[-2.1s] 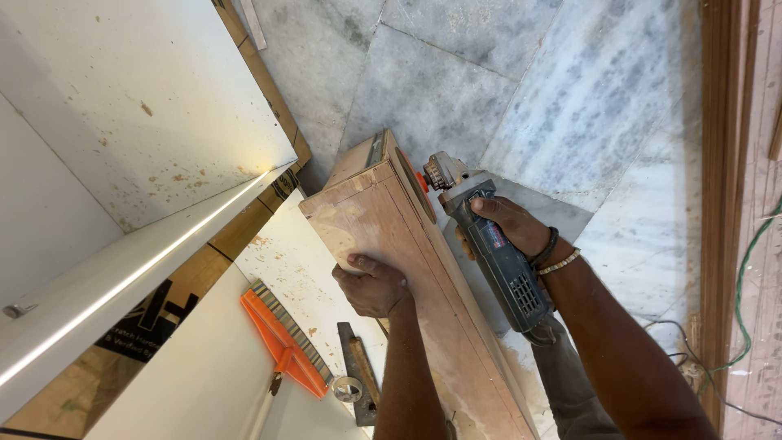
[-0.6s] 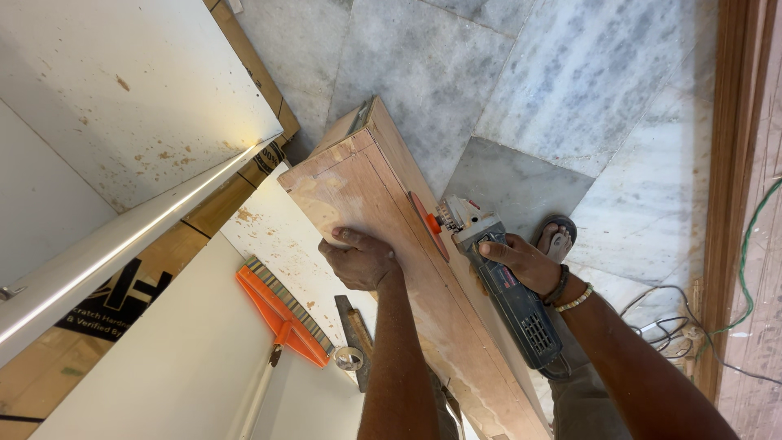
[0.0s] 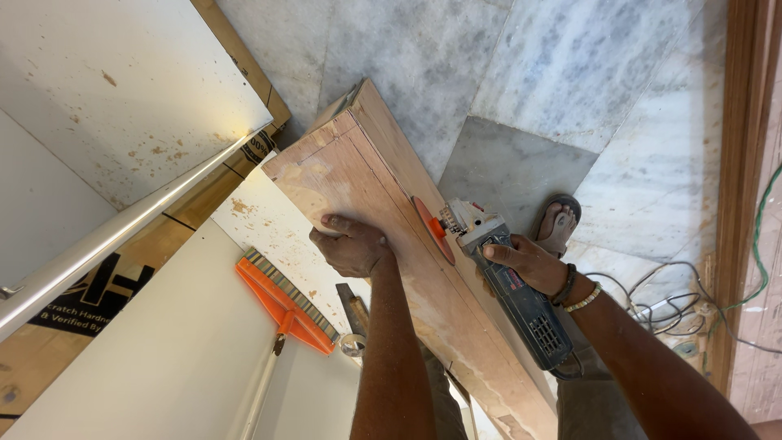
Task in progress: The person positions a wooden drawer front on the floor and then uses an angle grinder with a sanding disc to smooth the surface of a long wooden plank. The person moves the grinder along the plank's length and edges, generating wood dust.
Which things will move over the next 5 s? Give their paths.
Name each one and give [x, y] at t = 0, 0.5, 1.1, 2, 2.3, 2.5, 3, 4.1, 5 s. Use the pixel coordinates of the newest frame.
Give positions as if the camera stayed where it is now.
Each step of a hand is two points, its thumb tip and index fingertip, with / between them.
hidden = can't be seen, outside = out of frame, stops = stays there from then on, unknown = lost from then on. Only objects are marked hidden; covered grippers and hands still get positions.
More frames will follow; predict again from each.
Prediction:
grey angle grinder with orange sanding disc: [506, 276] [501, 255] [493, 244] [497, 246] [503, 255] [506, 260] [513, 272] [530, 315] [489, 230]
left hand: [320, 214]/[326, 230] [318, 211]/[322, 226] [326, 208]/[326, 218] [329, 205]/[330, 213] [329, 204]/[327, 212] [330, 203]/[328, 211] [331, 200]/[321, 210] [333, 197]/[314, 211] [324, 204]/[319, 213]
right hand: [490, 250]/[485, 268] [489, 227]/[480, 243] [484, 213]/[470, 229] [492, 217]/[477, 231] [495, 227]/[478, 232] [498, 231]/[484, 238] [505, 247]/[490, 251] [525, 290]/[514, 305] [481, 201]/[471, 212]

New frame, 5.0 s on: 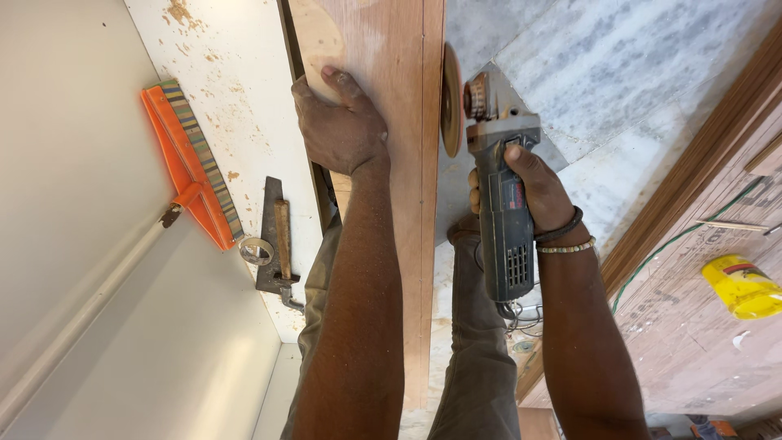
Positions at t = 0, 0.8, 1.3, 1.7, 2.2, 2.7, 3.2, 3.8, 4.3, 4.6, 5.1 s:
grey angle grinder with orange sanding disc: [500, 187] [489, 250] [482, 285] [476, 302] [475, 258] [466, 299] [465, 320] [493, 330] [525, 340] [568, 353] [573, 390]
left hand: [328, 65]/[306, 78] [329, 65]/[306, 77] [319, 63]/[286, 79] [315, 65]/[280, 81] [312, 62]/[287, 77] [310, 63]/[288, 75] [310, 65]/[285, 75] [315, 60]/[275, 75] [345, 78]/[292, 75] [419, 254]/[430, 232] [397, 194]/[408, 182]
right hand: [518, 151]/[482, 161] [500, 219]/[467, 225] [485, 254]/[463, 265] [474, 275]/[458, 283] [479, 232]/[461, 243] [465, 277]/[451, 288] [461, 296]/[448, 303] [501, 303]/[477, 306] [550, 330]/[514, 311] [597, 352]/[553, 319] [601, 392]/[560, 360]

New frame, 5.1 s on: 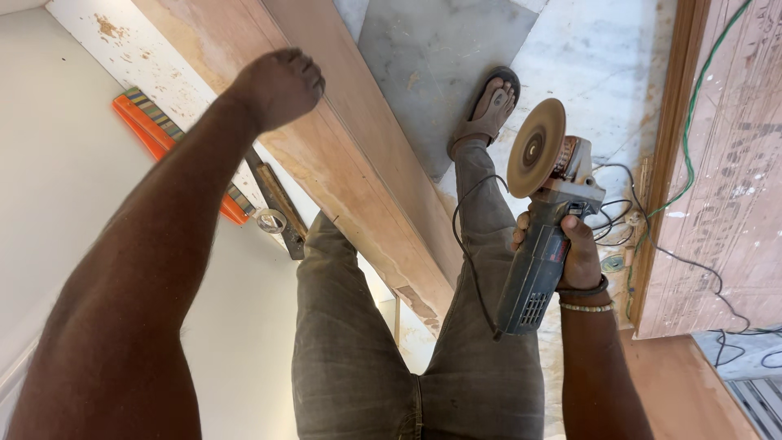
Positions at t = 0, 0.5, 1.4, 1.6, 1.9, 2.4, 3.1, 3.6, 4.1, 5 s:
grey angle grinder with orange sanding disc: [547, 232] [499, 237] [447, 218] [438, 221] [439, 234] [456, 248] [580, 331] outside outside outside
left hand: [301, 98]/[308, 83] [289, 118]/[252, 134] [291, 137]/[283, 142] [293, 136]/[281, 142] [293, 136]/[282, 142] [297, 137]/[286, 144] outside outside unknown
right hand: [572, 219]/[532, 207] [514, 236]/[487, 213] [446, 197]/[439, 210] [434, 202]/[432, 215] [433, 211]/[431, 223] [454, 229]/[447, 243] [598, 340]/[554, 312] outside unknown

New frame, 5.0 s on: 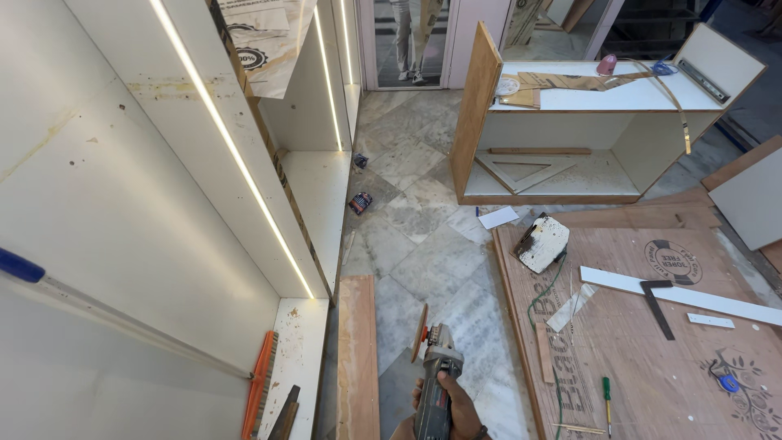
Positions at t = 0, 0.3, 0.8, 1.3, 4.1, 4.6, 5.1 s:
grey angle grinder with orange sanding disc: [437, 391] [432, 388] [424, 423] outside outside outside outside
left hand: [448, 437]/[446, 414] outside/[430, 429] outside outside unknown
right hand: [443, 372]/[422, 382] [443, 369]/[421, 374] [431, 408]/[416, 422] [419, 429]/outside outside outside outside

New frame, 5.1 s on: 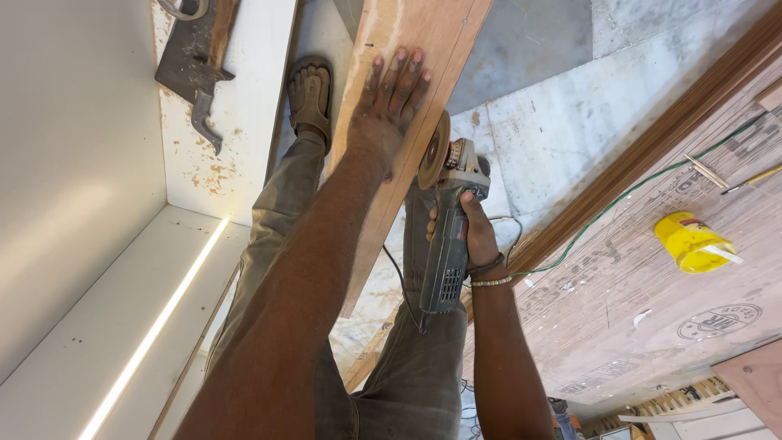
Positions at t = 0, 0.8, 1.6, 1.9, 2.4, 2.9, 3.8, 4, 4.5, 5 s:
grey angle grinder with orange sanding disc: [450, 220] [425, 267] [451, 228] [442, 236] [430, 258] [419, 277] [443, 244] [438, 240] [413, 284] [416, 267]
left hand: [379, 177]/[425, 68] [378, 181]/[425, 68] [344, 219]/[385, 138] [347, 223]/[386, 139] [345, 221]/[387, 138] [344, 222]/[385, 137] [359, 246]/[377, 164] [358, 242]/[377, 160] [356, 242]/[370, 158] [357, 239]/[366, 157]
right hand: [471, 192]/[438, 208] [439, 240]/[412, 262] [472, 207]/[441, 210] [462, 212]/[434, 215] [445, 234]/[421, 239] [432, 252]/[411, 254] [460, 223]/[435, 223] [451, 218]/[428, 223] [420, 260]/[401, 266] [428, 240]/[409, 246]

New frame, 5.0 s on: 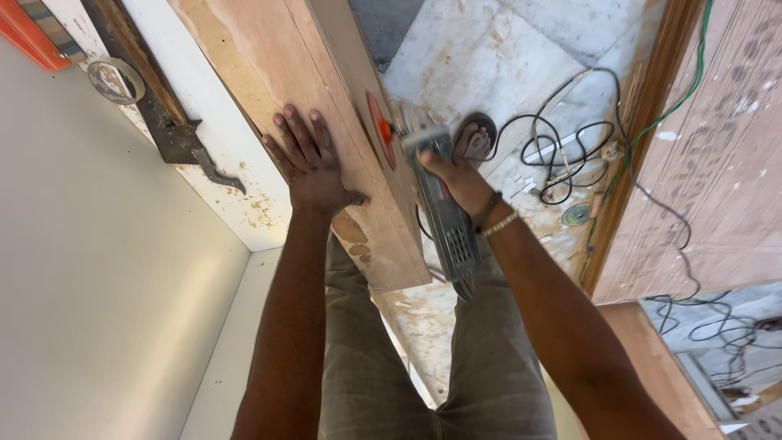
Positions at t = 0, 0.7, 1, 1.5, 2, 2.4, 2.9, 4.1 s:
grey angle grinder with orange sanding disc: [437, 196] [443, 247] [446, 260] [466, 268] [467, 254] [458, 241] [457, 265] [673, 208]
left hand: [369, 200]/[307, 112] [367, 199]/[303, 112] [370, 198]/[301, 111] [373, 198]/[306, 121] [384, 257]/[358, 182] [384, 258]/[362, 182] [382, 259]/[364, 181] [383, 266]/[362, 190]
right hand: [426, 157]/[423, 177] [432, 220]/[429, 232] [430, 235]/[441, 254] [458, 242]/[445, 250] [473, 232]/[452, 237] [456, 214]/[443, 226] [454, 243]/[445, 250] [755, 185]/[661, 165]

